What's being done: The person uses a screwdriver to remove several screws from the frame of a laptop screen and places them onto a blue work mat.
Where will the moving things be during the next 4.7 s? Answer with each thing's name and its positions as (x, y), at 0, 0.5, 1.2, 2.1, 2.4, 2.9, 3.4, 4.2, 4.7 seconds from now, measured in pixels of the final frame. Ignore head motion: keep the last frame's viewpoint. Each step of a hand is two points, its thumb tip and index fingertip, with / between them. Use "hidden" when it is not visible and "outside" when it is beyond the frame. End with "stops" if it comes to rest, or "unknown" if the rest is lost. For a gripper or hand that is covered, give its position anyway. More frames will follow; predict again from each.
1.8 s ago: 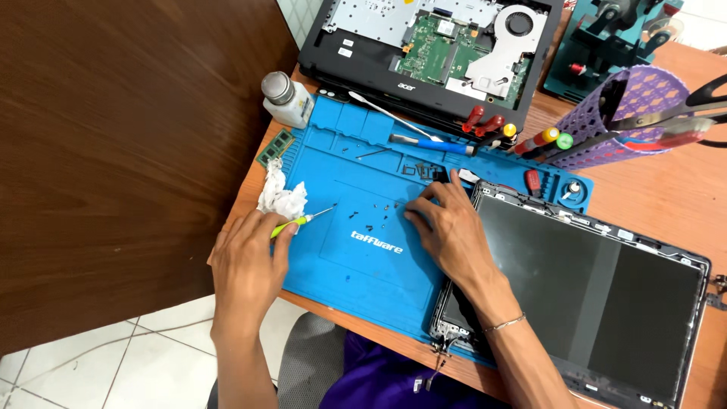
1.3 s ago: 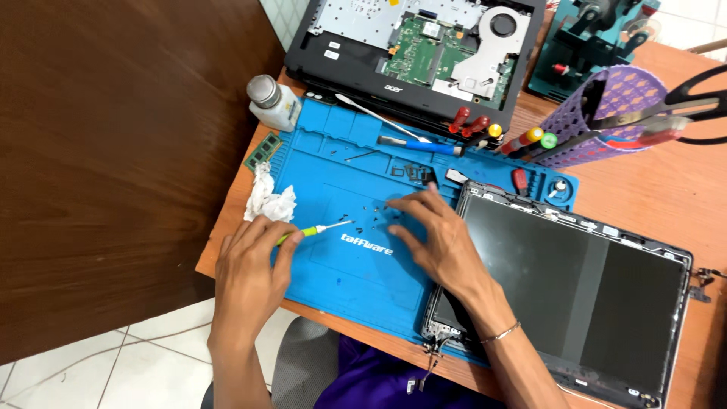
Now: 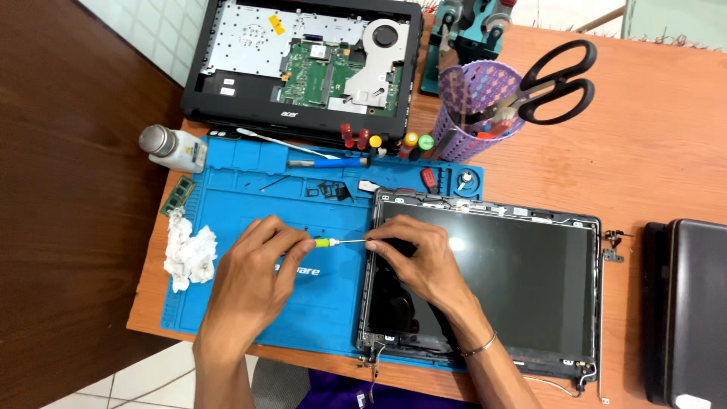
lime green precision screwdriver: (325, 243) (332, 235) (357, 195) hidden hidden hidden hidden hidden hidden
left hand: (309, 247)/(306, 247) (315, 239)/(312, 235) (356, 201)/(337, 202) (368, 196)/(383, 185) (378, 196)/(381, 188) (375, 194)/(376, 186) (387, 194)/(389, 184) (381, 185)/(376, 173) (385, 194)/(379, 189)
right hand: (369, 247)/(367, 237) (373, 240)/(372, 230) (400, 221)/(402, 195) (406, 222)/(400, 198) (407, 222)/(404, 201) (409, 222)/(404, 201) (427, 230)/(406, 201) (426, 234)/(408, 203) (428, 234)/(410, 206)

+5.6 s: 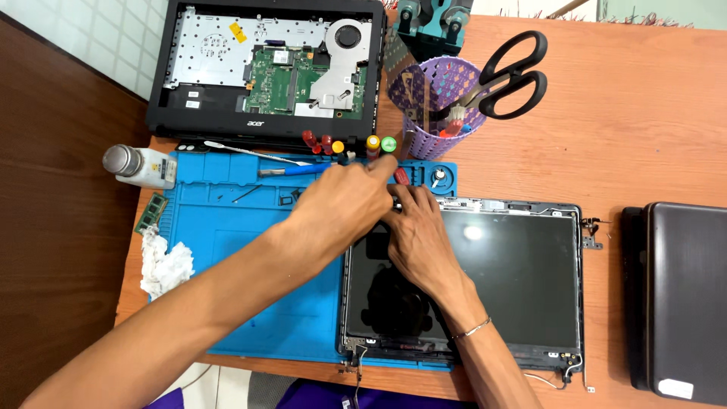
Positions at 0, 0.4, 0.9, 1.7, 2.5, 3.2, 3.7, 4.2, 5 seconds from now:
lime green precision screwdriver: hidden hidden hidden hidden hidden hidden (301, 220) (221, 256) (224, 253)
left hand: (360, 204)/(357, 195) (362, 203)/(358, 192) (354, 205)/(353, 197) (352, 201)/(350, 188) (355, 203)/(353, 192) (332, 188)/(335, 178) (280, 224)/(283, 216) (215, 268)/(207, 261) (213, 264)/(213, 257)
right hand: (400, 235)/(382, 216) (399, 236)/(384, 218) (401, 233)/(375, 205) (400, 233)/(372, 208) (400, 232)/(377, 211) (401, 229)/(363, 199) (335, 238)/(338, 212) (296, 263)/(299, 254) (287, 243)/(283, 237)

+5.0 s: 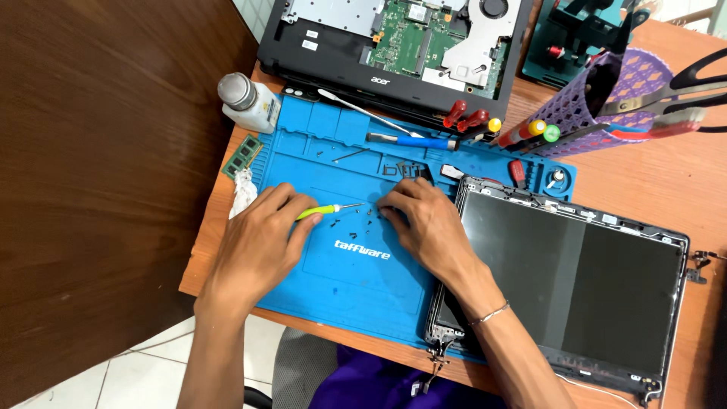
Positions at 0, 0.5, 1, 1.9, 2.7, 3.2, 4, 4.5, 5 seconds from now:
lime green precision screwdriver: (325, 210) (335, 217) (377, 229) (462, 185) hidden hidden (449, 189) (447, 189) (419, 199)
tiny black screw: hidden (386, 206) (429, 217) hidden hidden hidden hidden hidden hidden
left hand: (314, 219)/(311, 212) (322, 228)/(320, 215) (361, 242)/(358, 223) (457, 191)/(444, 184) (458, 183)/(459, 181) (462, 184)/(474, 173) (447, 195)/(431, 188) (446, 195)/(430, 188) (412, 203)/(400, 202)
right hand: (386, 213)/(381, 206) (392, 214)/(394, 212) (434, 218)/(429, 218) (475, 221)/(490, 193) (468, 218)/(482, 191) (469, 219)/(484, 192) (466, 212)/(480, 191) (467, 213)/(481, 192) (471, 205)/(485, 192)

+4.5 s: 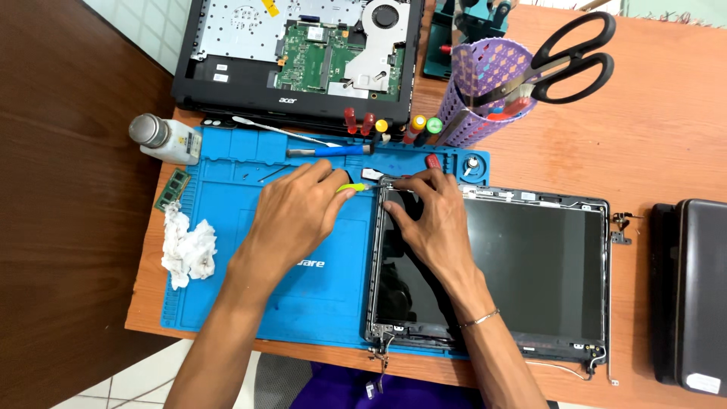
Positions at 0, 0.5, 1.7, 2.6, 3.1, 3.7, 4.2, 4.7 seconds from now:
lime green precision screwdriver: (354, 187) (331, 201) (356, 216) (356, 208) (226, 251) (226, 277) (236, 279) (255, 279)
left hand: (353, 193)/(339, 189) (322, 206)/(315, 207) (355, 223)/(364, 224) (370, 218)/(376, 216) (240, 259)/(248, 252) (217, 286)/(222, 279) (226, 289)/(231, 282) (242, 287)/(250, 281)
right hand: (387, 207)/(397, 186) (389, 200)/(400, 186) (395, 185)/(400, 181) (392, 188)/(391, 180) (390, 185)/(384, 179) (291, 243)/(286, 234) (287, 244)/(279, 229) (289, 256)/(289, 246)

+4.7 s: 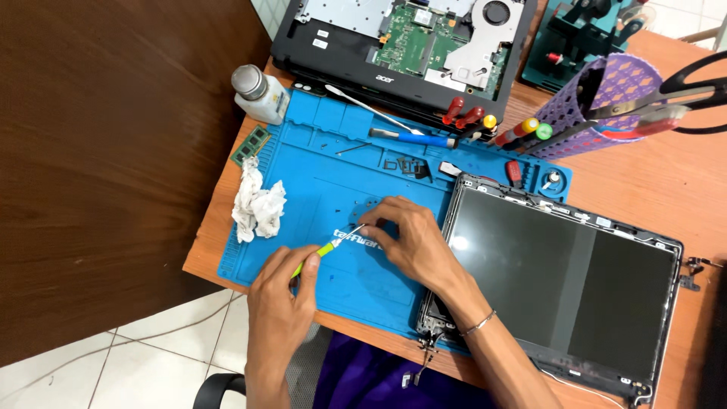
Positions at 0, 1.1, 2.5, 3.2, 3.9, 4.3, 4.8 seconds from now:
lime green precision screwdriver: (326, 249) (412, 236) hidden hidden hidden hidden hidden
left hand: (315, 254)/(318, 249) (398, 246)/(401, 229) (470, 184)/(473, 180) (463, 182)/(465, 178) (474, 179)/(473, 173) (483, 180)/(480, 171) (487, 180)/(484, 170)
right hand: (362, 233)/(362, 224) (449, 247)/(453, 236) (485, 214)/(483, 190) (486, 214)/(487, 196) (486, 215)/(486, 198) (487, 216)/(487, 204) (489, 220)/(489, 210)

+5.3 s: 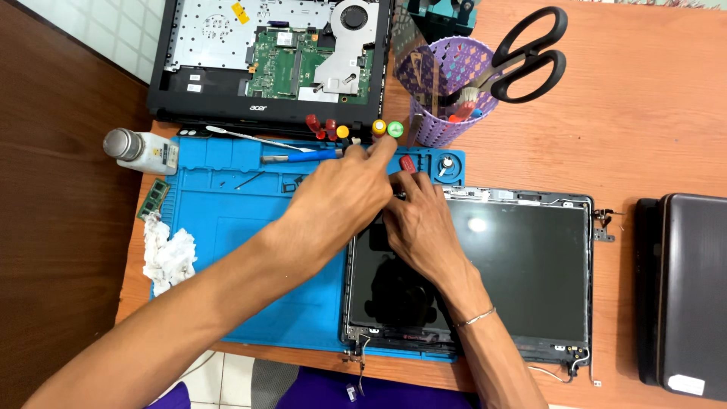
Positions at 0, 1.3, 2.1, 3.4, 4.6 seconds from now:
left hand: (361, 184)/(363, 162) (367, 175)/(359, 169) (358, 183)/(348, 172) (350, 186)/(341, 180) (314, 185)/(318, 175)
right hand: (389, 216)/(382, 203) (395, 216)/(377, 198) (395, 216)/(377, 199) (395, 217)/(371, 195) (387, 212)/(365, 194)

